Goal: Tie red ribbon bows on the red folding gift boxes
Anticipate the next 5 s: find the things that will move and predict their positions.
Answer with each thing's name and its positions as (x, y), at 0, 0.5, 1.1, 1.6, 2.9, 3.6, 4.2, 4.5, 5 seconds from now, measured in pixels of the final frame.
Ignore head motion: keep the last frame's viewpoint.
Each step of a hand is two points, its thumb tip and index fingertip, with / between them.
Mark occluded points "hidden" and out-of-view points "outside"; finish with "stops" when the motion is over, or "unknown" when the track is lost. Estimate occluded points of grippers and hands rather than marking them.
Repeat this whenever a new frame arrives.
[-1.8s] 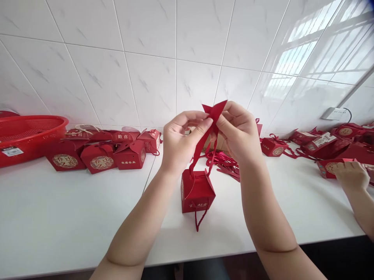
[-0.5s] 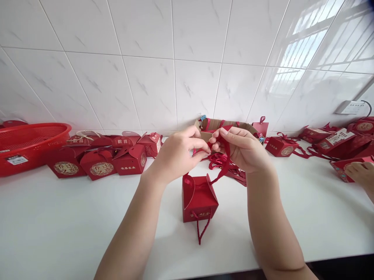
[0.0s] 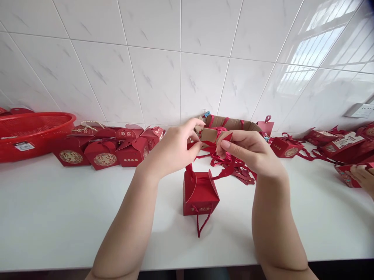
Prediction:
red satin ribbon: (212, 146) (207, 138) (206, 138) (202, 138) (200, 182) (202, 181) (203, 178) (201, 178) (204, 182)
left hand: (200, 145)/(210, 130) (197, 143)/(215, 127) (202, 136)/(205, 114) (205, 135)/(207, 140) (138, 165)/(139, 165) (199, 182)/(194, 177) (199, 180)/(191, 187) (198, 180)/(194, 180) (198, 180)/(195, 182)
right hand: (224, 140)/(222, 154) (215, 142)/(216, 152) (216, 143)/(213, 150) (217, 141)/(209, 147) (270, 200)/(268, 212) (212, 186)/(217, 184) (215, 174)/(220, 181) (216, 176)/(221, 183) (227, 188)/(228, 194)

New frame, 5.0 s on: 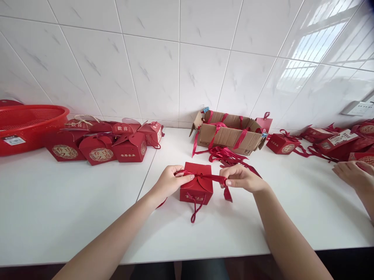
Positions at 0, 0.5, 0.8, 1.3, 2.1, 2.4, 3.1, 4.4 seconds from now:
small red gift box with cord handle: (196, 185) (203, 189) (204, 190) (204, 190) (203, 190) (203, 191) (203, 192) (202, 194)
red satin ribbon: (202, 177) (211, 167) (212, 167) (209, 171) (204, 170) (204, 169) (202, 165) (203, 173)
left hand: (196, 175)/(193, 177) (201, 173)/(197, 161) (209, 166)/(211, 168) (205, 164)/(209, 165) (194, 170)/(186, 174) (188, 170)/(189, 170) (194, 152)/(200, 145) (204, 176)/(202, 172)
right hand: (225, 182)/(225, 188) (216, 170)/(208, 166) (215, 172)/(211, 164) (207, 174)/(204, 175) (209, 176)/(205, 178) (207, 171)/(203, 174) (202, 173)/(201, 183) (202, 174)/(206, 174)

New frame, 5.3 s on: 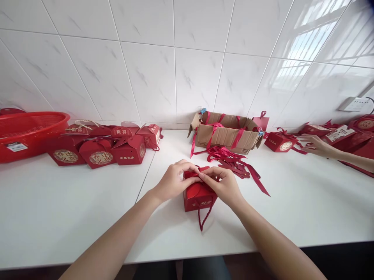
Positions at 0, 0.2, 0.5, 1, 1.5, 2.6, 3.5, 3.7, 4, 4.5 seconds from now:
small red gift box with cord handle: (200, 191) (199, 193) (199, 193) (199, 194) (195, 196) (193, 198) stops
red satin ribbon: (199, 173) (198, 177) (199, 175) (199, 178) (198, 176) (198, 185) (192, 191) (191, 194) (194, 186) (195, 184)
left hand: (200, 179)/(199, 176) (196, 177)/(199, 176) (196, 178)/(199, 178) (196, 175)/(199, 178) (198, 183)/(198, 182) (190, 182)/(199, 180) (185, 181)/(185, 183) (182, 181)/(181, 183) (187, 182)/(194, 179) (189, 182)/(190, 182)
right hand: (200, 175)/(199, 178) (199, 181)/(199, 177) (201, 180)/(199, 178) (200, 178)/(197, 186) (200, 181)/(195, 185) (207, 173)/(199, 169) (208, 183)/(193, 196) (210, 183)/(193, 195) (207, 183)/(190, 180) (209, 178)/(200, 182)

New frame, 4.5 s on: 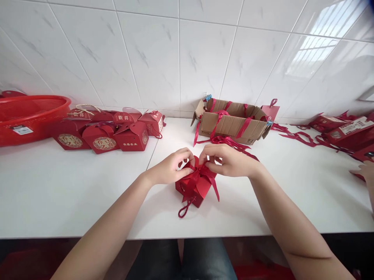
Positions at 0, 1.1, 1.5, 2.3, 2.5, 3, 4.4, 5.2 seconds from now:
left hand: (191, 169)/(193, 168) (194, 171)/(189, 170) (198, 169)/(192, 171) (197, 171)/(193, 171) (198, 168)/(189, 170) (199, 163)/(190, 169) (195, 165)/(183, 169) (202, 171)/(183, 174)
right hand: (212, 165)/(202, 169) (211, 163)/(203, 159) (211, 161)/(204, 158) (215, 164)/(206, 163) (216, 164)/(204, 161) (211, 165)/(198, 166) (218, 167)/(205, 159) (215, 168)/(210, 163)

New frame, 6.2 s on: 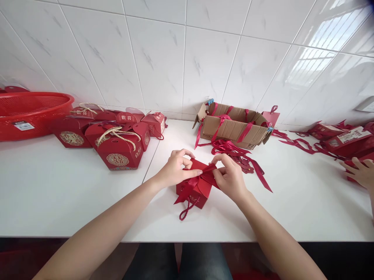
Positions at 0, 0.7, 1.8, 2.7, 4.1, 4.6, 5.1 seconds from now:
left hand: (203, 173)/(182, 173) (198, 159)/(188, 171) (201, 171)/(182, 174) (195, 157)/(188, 169) (202, 172)/(179, 168) (194, 154)/(183, 169) (191, 150)/(179, 167)
right hand: (218, 169)/(214, 166) (216, 169)/(201, 170) (219, 170)/(210, 168) (216, 162)/(216, 165) (217, 167)/(220, 178) (215, 166)/(219, 173) (217, 166)/(222, 173)

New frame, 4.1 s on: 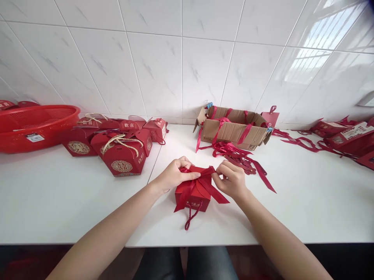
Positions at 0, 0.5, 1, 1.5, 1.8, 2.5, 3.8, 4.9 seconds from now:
left hand: (203, 175)/(181, 172) (195, 157)/(184, 173) (192, 154)/(181, 171) (194, 156)/(186, 175) (194, 156)/(183, 174) (196, 161)/(185, 173) (194, 159)/(190, 172) (192, 160)/(195, 171)
right hand: (218, 170)/(222, 180) (216, 169)/(221, 176) (218, 168)/(224, 176) (216, 171)/(201, 175) (216, 172)/(200, 178) stops

